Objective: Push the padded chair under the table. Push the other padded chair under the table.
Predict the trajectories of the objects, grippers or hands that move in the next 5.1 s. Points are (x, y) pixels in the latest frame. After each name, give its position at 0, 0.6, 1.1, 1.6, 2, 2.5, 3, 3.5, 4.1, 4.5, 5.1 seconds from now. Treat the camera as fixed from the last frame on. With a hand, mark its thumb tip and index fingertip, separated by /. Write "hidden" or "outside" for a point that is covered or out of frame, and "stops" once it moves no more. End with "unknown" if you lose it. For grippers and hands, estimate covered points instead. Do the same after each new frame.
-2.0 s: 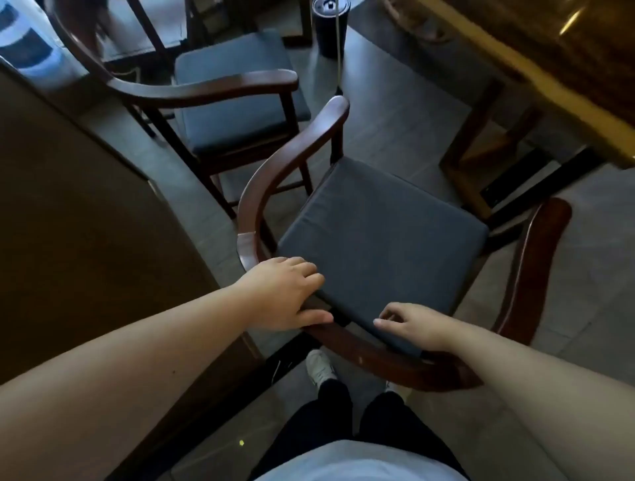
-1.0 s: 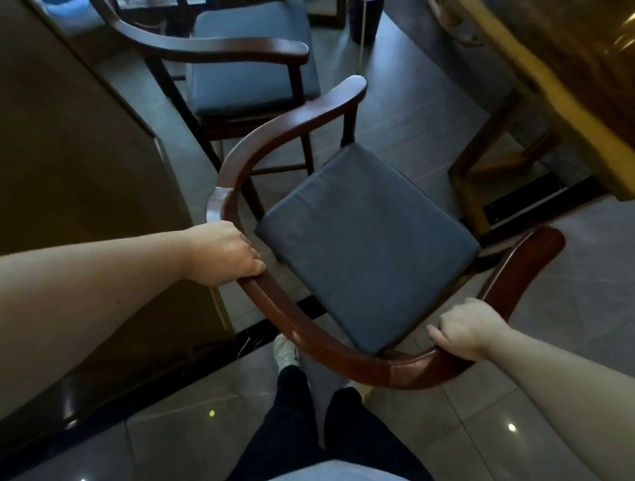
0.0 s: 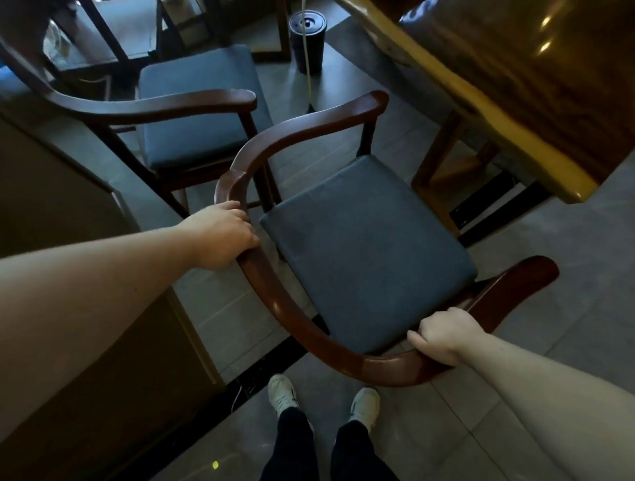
wooden armchair with blue cushion: (369, 253) (413, 252) (404, 233) (415, 229) (402, 216) (388, 203) (387, 189) (395, 192) (403, 217) stops
left hand: (236, 258)/(257, 250) (301, 278)/(316, 278) (287, 235)/(306, 234) (313, 247)/(324, 239) (306, 248)/(322, 235) (318, 242)/(325, 238) (304, 208)/(313, 203) (317, 212)/(322, 207) (307, 208)/(311, 179) (211, 157)/(204, 121) (115, 96)/(103, 63)
right hand: (406, 327)/(428, 342) (480, 316)/(496, 325) (460, 296)/(479, 303) (463, 281)/(472, 290) (426, 273)/(428, 274) (390, 324)/(387, 297) (375, 292)/(386, 268) (411, 307)/(416, 291) (339, 250)/(345, 190) (269, 167)/(264, 123) (176, 104)/(170, 67)

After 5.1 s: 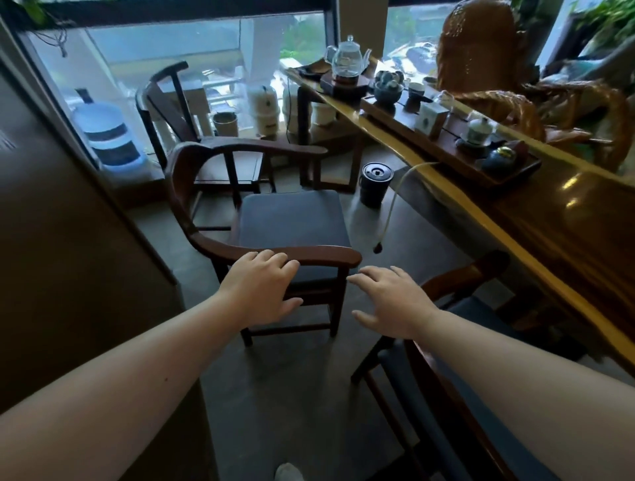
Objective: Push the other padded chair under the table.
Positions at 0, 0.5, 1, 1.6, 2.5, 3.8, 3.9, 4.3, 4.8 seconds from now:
wooden armchair with blue cushion: (293, 230) (293, 230) (293, 230) (295, 239) (323, 241) (327, 244) (330, 244) (357, 247) (355, 236)
left hand: (304, 298)/(294, 261) (253, 264)/(248, 235) (231, 227)/(234, 208) (228, 253)/(228, 236) (268, 265)/(277, 247) (238, 224)/(252, 227) (243, 224)/(255, 228) (275, 218)/(279, 222) (295, 198)/(301, 205)
right hand: (350, 309)/(346, 270) (296, 273)/(292, 240) (273, 249)/(272, 228) (271, 270)/(271, 255) (359, 266)/(347, 259) (346, 252)/(359, 259) (351, 252)/(364, 259) (380, 258)/(392, 266) (343, 218)/(345, 234)

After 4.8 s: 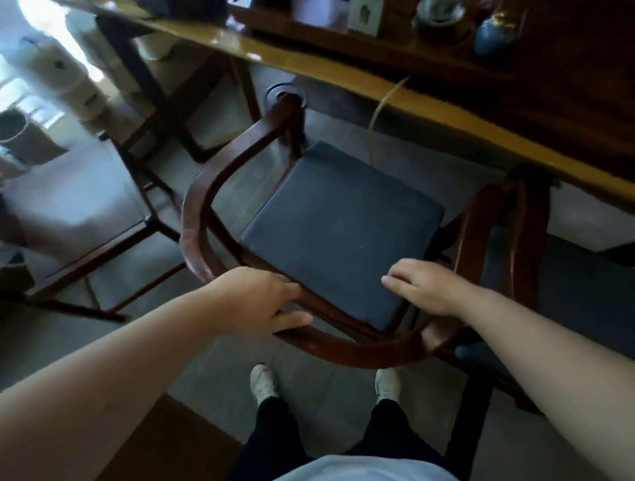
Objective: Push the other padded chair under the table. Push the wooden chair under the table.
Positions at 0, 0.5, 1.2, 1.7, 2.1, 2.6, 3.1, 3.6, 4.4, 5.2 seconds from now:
wooden armchair with blue cushion: (342, 233) (333, 223) (282, 205) (294, 211) (308, 219) (335, 211) (326, 197) (330, 207) (378, 214) (378, 214)
left hand: (310, 321)/(306, 300) (293, 280)/(292, 271) (195, 281)/(229, 271) (199, 291)/(205, 272) (211, 280)/(211, 272) (254, 291)/(255, 276) (250, 257)/(253, 242) (258, 272)/(260, 253) (123, 220)/(125, 183) outside
right hand: (379, 279)/(392, 294) (348, 290)/(348, 306) (247, 349)/(291, 319) (312, 362)/(322, 341) (342, 361)/(343, 336) (416, 340)/(401, 323) (380, 321)/(379, 303) (378, 332)/(388, 302) (172, 217)/(179, 168) outside

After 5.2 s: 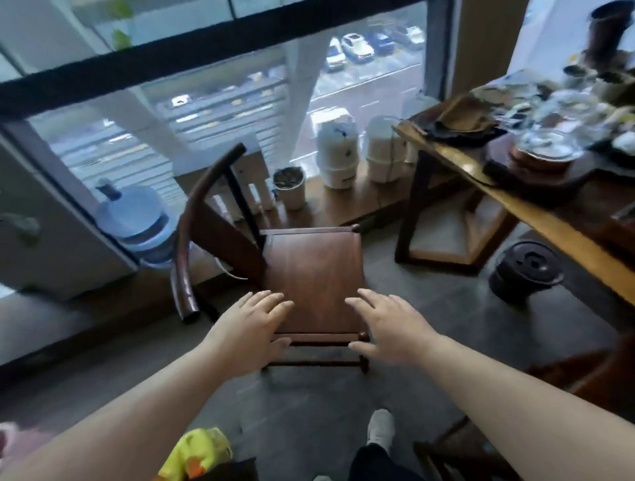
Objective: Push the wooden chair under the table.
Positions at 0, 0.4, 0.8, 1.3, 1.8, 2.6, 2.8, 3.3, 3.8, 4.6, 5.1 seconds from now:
unpadded wooden chair: (310, 280) (310, 280) (307, 278) (314, 284) (327, 290) (374, 296) (378, 297) (373, 300) (374, 296) (421, 310) (433, 306)
left hand: (292, 337)/(289, 303) (223, 283)/(224, 251) (174, 265)/(192, 253) (182, 259)/(197, 256) (211, 284)/(221, 279) (332, 357)/(343, 342) (325, 362)/(347, 327) (277, 302)/(300, 283) (280, 281)/(288, 282) (338, 266)/(343, 269) (356, 267)/(361, 270)
right hand: (348, 342)/(347, 295) (286, 300)/(278, 268) (202, 288)/(217, 273) (172, 303)/(189, 293) (217, 330)/(224, 318) (395, 400)/(373, 374) (391, 393)/(378, 368) (318, 345)/(335, 327) (317, 347)/(329, 348) (370, 341)/(378, 342) (399, 341)/(409, 340)

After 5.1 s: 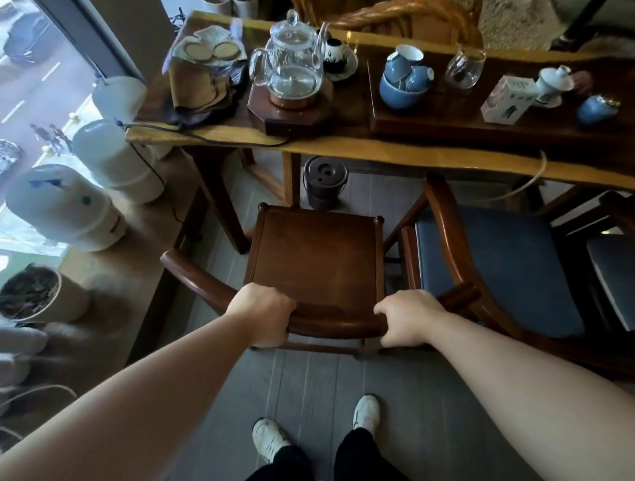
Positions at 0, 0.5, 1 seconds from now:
left hand: (276, 325)/(281, 321) (272, 313)/(273, 315) (277, 308)/(277, 311)
right hand: (378, 341)/(377, 328) (367, 339)/(365, 324) (374, 335)/(375, 324)

